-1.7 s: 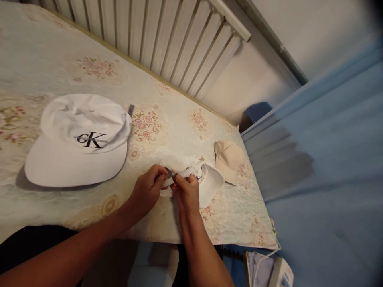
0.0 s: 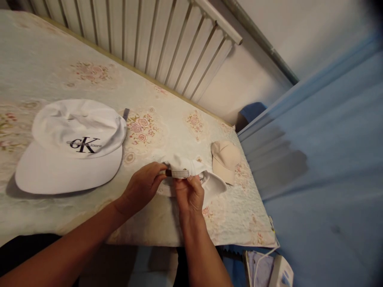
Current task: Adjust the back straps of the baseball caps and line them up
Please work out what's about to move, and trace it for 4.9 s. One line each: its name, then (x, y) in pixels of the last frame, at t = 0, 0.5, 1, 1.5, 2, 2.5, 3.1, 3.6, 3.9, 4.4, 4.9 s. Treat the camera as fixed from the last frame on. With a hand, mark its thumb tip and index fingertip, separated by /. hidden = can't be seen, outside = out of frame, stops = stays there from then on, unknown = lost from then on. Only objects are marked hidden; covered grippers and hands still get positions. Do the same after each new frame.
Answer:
left hand: (165, 175)/(167, 170) (170, 183)/(169, 174) (169, 183)/(165, 182) (168, 177)/(163, 179) (167, 174)/(163, 180) (166, 172)/(162, 180) (168, 179)/(160, 187) (163, 180)/(156, 185) (167, 179)/(159, 183) (167, 178)/(160, 181) (164, 177)/(160, 182)
right hand: (187, 175)/(192, 167) (183, 174)/(185, 168) (173, 180)/(175, 178) (171, 186)/(174, 175) (174, 182)/(173, 174) (174, 180)/(171, 174) (173, 182)/(171, 175) (169, 183)/(168, 177) stops

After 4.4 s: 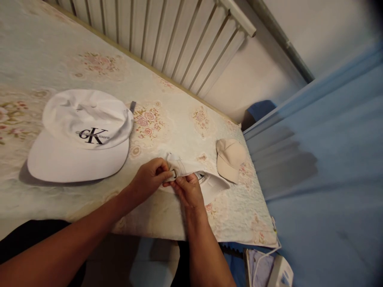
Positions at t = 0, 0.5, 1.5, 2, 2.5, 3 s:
left hand: (173, 173)/(166, 175) (170, 172)/(166, 176) (174, 177)/(170, 166) (162, 177)/(161, 159) (165, 177)/(164, 170) (164, 176)/(163, 173)
right hand: (176, 178)/(175, 170) (174, 176)/(176, 171) (191, 165)/(190, 166) (196, 165)/(195, 165) (194, 165)/(193, 165) (189, 167)/(189, 166)

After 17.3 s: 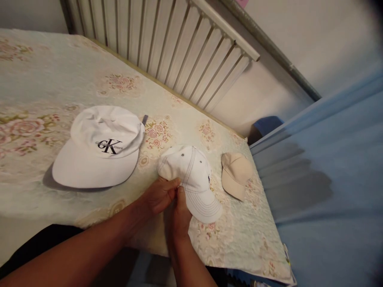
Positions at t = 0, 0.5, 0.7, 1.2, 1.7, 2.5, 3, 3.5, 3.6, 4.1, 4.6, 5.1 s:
white baseball cap with dark stitching and brass buckle: (190, 175) (190, 170) (188, 169) (192, 173) (195, 174) (198, 174) (201, 170) (200, 173) (202, 173) (205, 178) (208, 177) (195, 179)
left hand: (184, 179)/(188, 171) (175, 168)/(181, 163) (177, 171)/(182, 164) (175, 169)/(181, 163) (177, 172)/(181, 163) (172, 165)/(176, 160) (169, 163)/(173, 155) (175, 170)/(178, 161) (175, 170)/(178, 162) (178, 178)/(184, 169) (170, 167)/(186, 171) (170, 164)/(177, 157)

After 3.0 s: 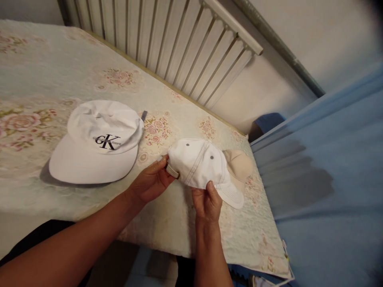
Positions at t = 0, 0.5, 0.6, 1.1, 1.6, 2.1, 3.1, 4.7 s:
white baseball cap with dark stitching and brass buckle: (201, 167) (200, 169) (202, 169) (205, 175) (208, 174) (194, 175) (198, 165) (209, 185)
left hand: (168, 159)/(173, 151) (174, 166)/(177, 158) (174, 166)/(177, 158) (178, 174)/(184, 166) (170, 163)/(185, 167) (169, 160)/(176, 153) (166, 158)/(174, 150) (173, 163)/(178, 161)
right hand: (210, 179)/(217, 164) (203, 180)/(212, 164) (204, 179)/(214, 165) (197, 186)/(205, 166) (211, 186)/(223, 168) (211, 193)/(211, 174) (223, 181)/(226, 168) (210, 205)/(203, 200)

